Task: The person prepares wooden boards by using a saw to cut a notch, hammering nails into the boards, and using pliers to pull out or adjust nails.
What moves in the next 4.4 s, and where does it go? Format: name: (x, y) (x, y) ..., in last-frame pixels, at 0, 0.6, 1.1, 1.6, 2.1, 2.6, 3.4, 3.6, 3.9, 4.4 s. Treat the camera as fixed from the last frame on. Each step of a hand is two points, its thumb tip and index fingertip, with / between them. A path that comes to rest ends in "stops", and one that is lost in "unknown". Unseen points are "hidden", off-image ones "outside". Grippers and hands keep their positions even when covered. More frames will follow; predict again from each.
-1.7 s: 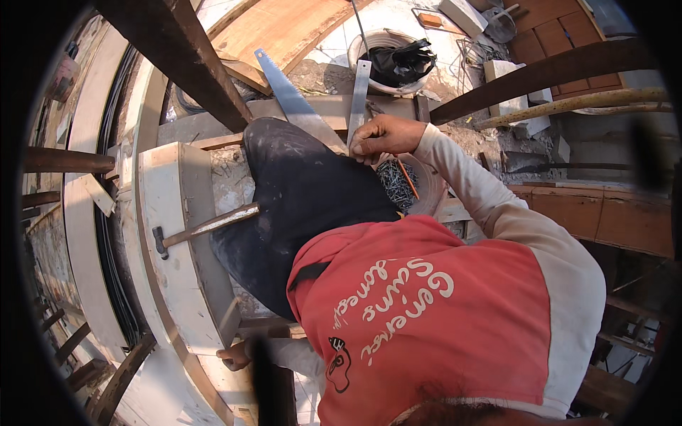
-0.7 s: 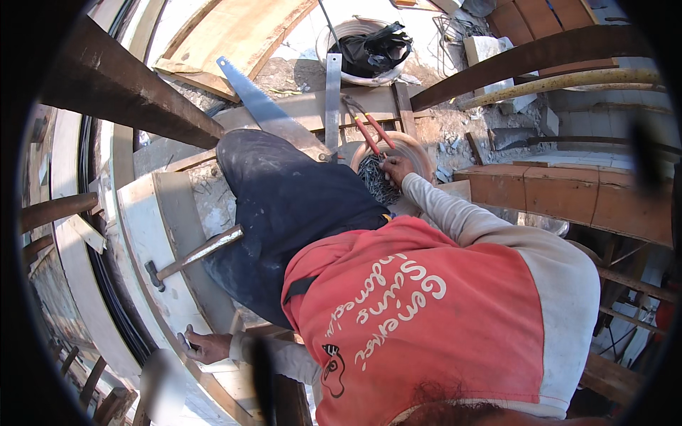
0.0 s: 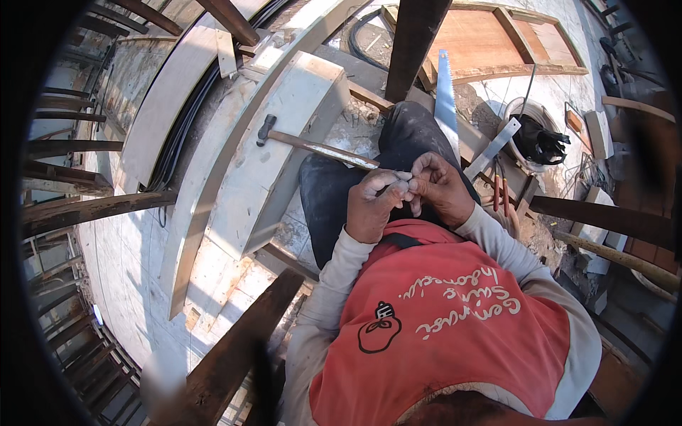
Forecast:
hammer with wooden handle: (314, 147) (312, 130) (343, 146) (303, 155) (302, 148) (310, 160) (370, 138) (299, 158) (312, 160) (295, 153)
single steel nail: (408, 183) (269, 169) (270, 169) (275, 166) (280, 164) (281, 160) hidden hidden hidden hidden
left hand: (402, 188)/(405, 179) (275, 161)/(273, 157) (275, 160)/(274, 157) (279, 160)/(275, 157) stops
right hand: (415, 182)/(409, 176) (362, 170)/(356, 161) (380, 195)/(375, 175) (359, 200)/(354, 178) (350, 194)/(356, 176) (353, 190)/(360, 175) (358, 188)/(359, 168) (350, 187)/(353, 171) (353, 182)/(356, 165) (351, 190)/(360, 174)

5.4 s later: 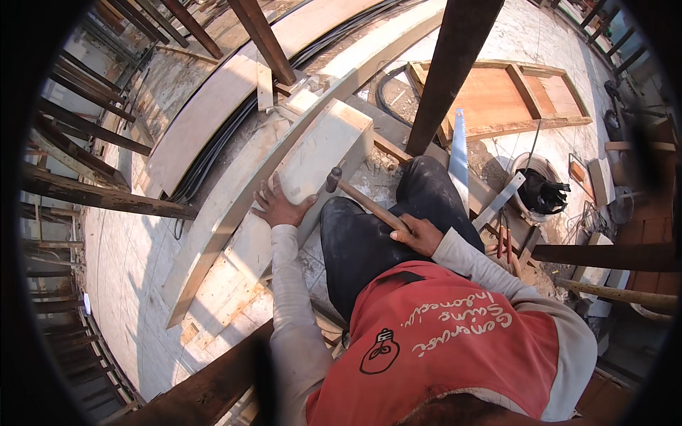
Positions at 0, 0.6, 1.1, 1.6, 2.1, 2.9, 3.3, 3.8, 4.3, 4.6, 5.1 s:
hammer with wooden handle: (368, 202) (416, 178) (410, 180) (408, 181) (405, 177) (425, 191) (481, 208) (479, 217) stops
three-sided whitish wooden board box: (307, 181) (313, 168) (240, 129) (221, 169) (242, 195) (258, 166) (277, 166) (292, 183) (359, 191) stops
left hand: (313, 198)/(273, 173) (306, 204)/(286, 156) (237, 194)/(181, 161) (203, 227)/(197, 204) (219, 242)/(218, 223) (206, 198)/(213, 188) (225, 195)/(233, 185) (246, 205)/(252, 197) (310, 212)/(303, 208) (334, 216)/(327, 204) (358, 211)/(354, 201)
right hand: (390, 233)/(397, 225) (407, 201)/(414, 203) (405, 206)/(412, 206) (406, 204)/(411, 204) (412, 204)/(411, 204) (431, 228)/(435, 227) (467, 242)/(466, 246) (465, 245)/(473, 237) (490, 289)/(490, 287) (465, 280)/(465, 275) (476, 286)/(476, 284)

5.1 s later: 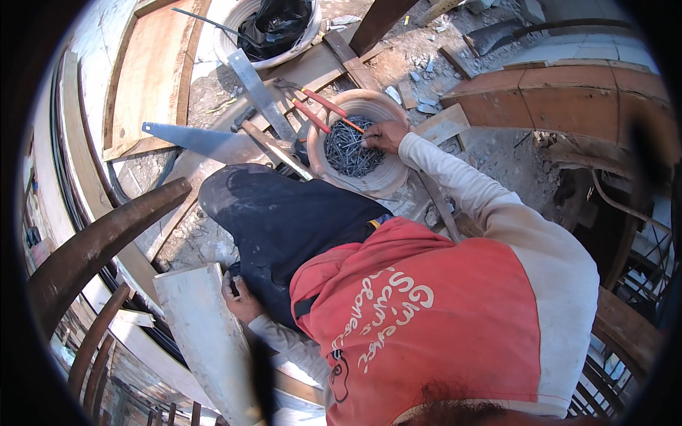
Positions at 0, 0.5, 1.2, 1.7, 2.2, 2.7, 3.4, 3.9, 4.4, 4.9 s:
small bunch of steel nails: hidden hidden hidden hidden hidden hidden hidden (353, 147) (349, 161) (304, 203)
left hand: (237, 275)/(228, 271) (303, 208)/(303, 194) (245, 236)/(251, 227) (262, 222)/(268, 213) (258, 225)/(264, 214) (258, 226)/(262, 215) (252, 229)/(256, 218) (254, 224)/(258, 214) (289, 201)/(296, 191) (281, 181)/(306, 175)
right hand: (366, 144)/(364, 140) (320, 226)/(326, 232) (342, 156)/(353, 152) (361, 145)/(355, 147) (364, 145)/(362, 148) (363, 140)/(361, 132) (335, 164)/(340, 159) (349, 146)/(349, 147) (348, 147)/(346, 150) (327, 154)/(320, 156)

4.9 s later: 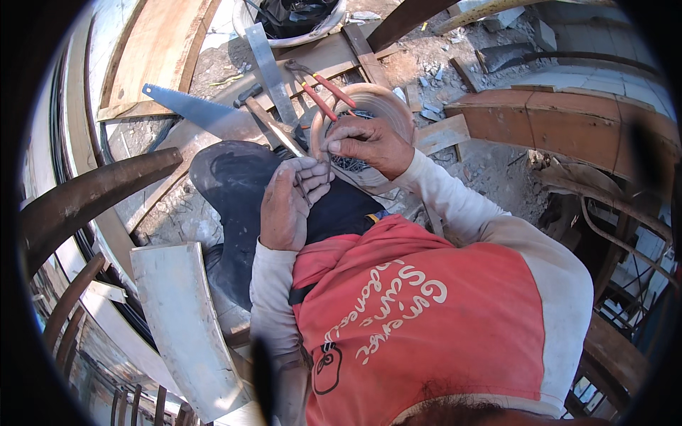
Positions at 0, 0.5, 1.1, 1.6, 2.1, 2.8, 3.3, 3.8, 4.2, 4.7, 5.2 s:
small bunch of steel nails: (303, 189) (251, 209) (248, 211) (246, 212) (248, 212) (281, 206) (272, 212) (296, 198) (273, 213) (264, 205) (260, 207)
left hand: (283, 161)/(308, 159) (236, 191)/(247, 174) (230, 197)/(240, 182) (230, 197)/(241, 183) (232, 197)/(241, 182) (271, 179)/(289, 168) (254, 187)/(266, 176) (277, 169)/(299, 164) (259, 187)/(271, 178) (242, 190)/(254, 182) (239, 192)/(250, 183)
right hand: (333, 141)/(325, 142) (364, 139)/(362, 136) (354, 133)/(356, 134) (356, 135)/(356, 127) (337, 134)/(337, 132) (334, 142)/(335, 140) (340, 136)/(341, 132) (330, 145)/(324, 145) (372, 154)/(372, 153) (360, 172)/(364, 170) (358, 171)/(353, 168)

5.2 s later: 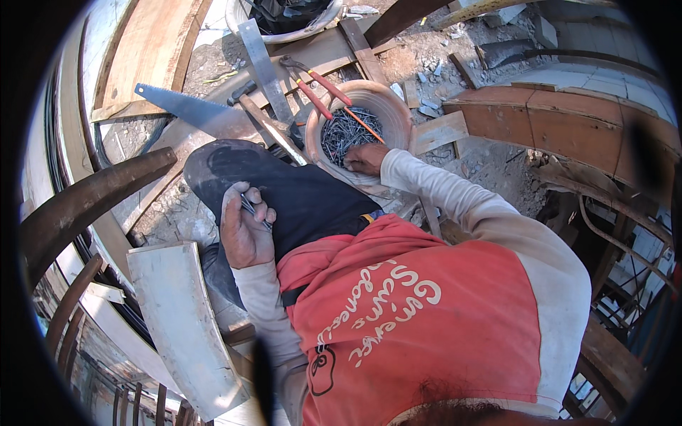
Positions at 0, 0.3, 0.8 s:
right hand: (353, 168)/(349, 165) (350, 135)/(349, 139) (373, 160)/(374, 160)

